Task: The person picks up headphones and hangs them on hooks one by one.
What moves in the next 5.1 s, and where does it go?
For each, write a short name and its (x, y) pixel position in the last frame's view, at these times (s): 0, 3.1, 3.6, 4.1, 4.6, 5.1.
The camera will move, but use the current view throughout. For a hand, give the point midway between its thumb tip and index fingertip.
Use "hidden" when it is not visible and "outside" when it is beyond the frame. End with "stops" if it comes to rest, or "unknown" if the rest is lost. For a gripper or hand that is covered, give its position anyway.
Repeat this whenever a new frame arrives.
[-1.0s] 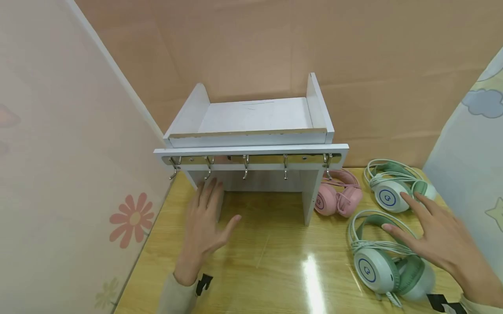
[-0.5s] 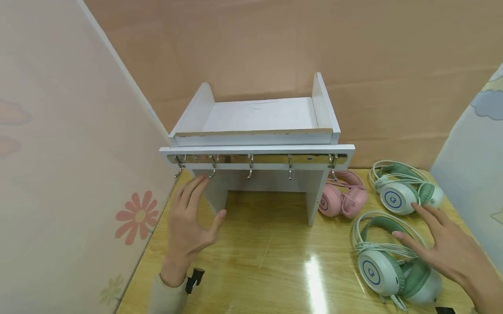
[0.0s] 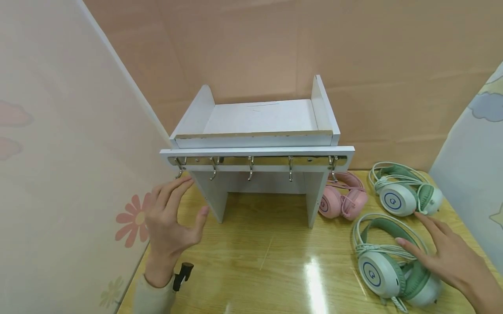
green and white headphones: (395, 262) (403, 264) (409, 266) (412, 264) (416, 260) (414, 252)
left hand: (201, 193) (179, 137) stops
right hand: (419, 225) (435, 244) (436, 242) (447, 241) (458, 235) (463, 232)

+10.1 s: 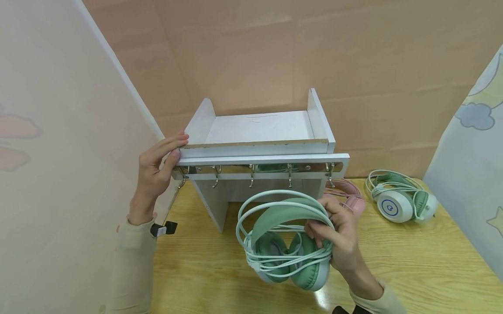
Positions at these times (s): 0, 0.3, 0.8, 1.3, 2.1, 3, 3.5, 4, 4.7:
green and white headphones: (285, 242) (281, 240) (268, 240) (255, 240) (237, 239) (226, 231) (221, 229) (217, 230) (207, 228)
right hand: (316, 221) (310, 221) (295, 222) (281, 220) (260, 220) (248, 210) (241, 209) (236, 211) (225, 211)

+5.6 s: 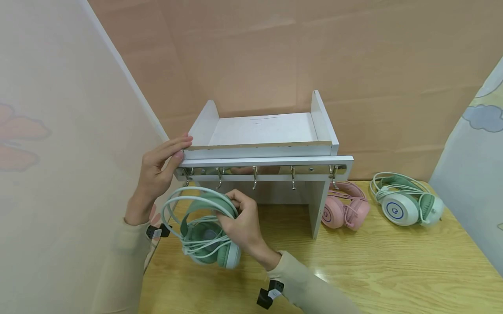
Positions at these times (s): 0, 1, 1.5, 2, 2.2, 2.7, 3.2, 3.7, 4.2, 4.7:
green and white headphones: (204, 228) (203, 222) (199, 221) (200, 219) (200, 218) (200, 217) (199, 216) (196, 215) stops
right hand: (219, 211) (215, 205) (213, 206) (213, 204) (213, 204) (214, 205) (210, 206) (208, 205) (208, 206) (214, 206)

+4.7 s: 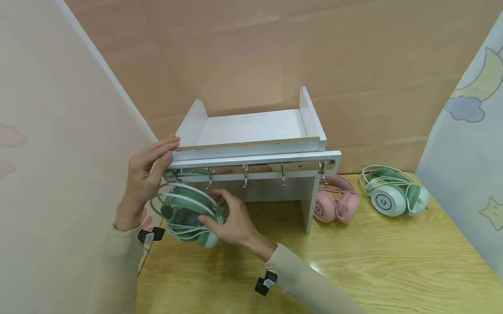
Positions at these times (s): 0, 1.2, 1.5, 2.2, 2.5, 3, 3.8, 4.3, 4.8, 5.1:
right hand: (205, 207) (271, 210) (288, 208) (327, 197) (337, 189) (342, 182) (350, 179) (353, 179) (356, 181) (358, 181)

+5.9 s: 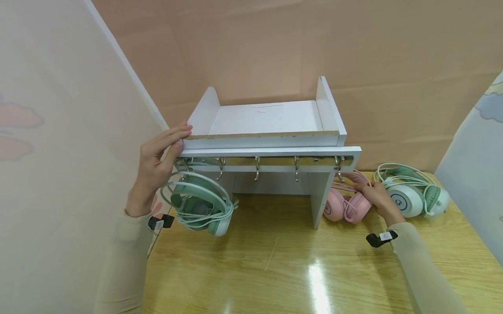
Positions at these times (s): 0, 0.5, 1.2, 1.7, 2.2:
right hand: (366, 187) (366, 187) (369, 184) (372, 184) (378, 184)

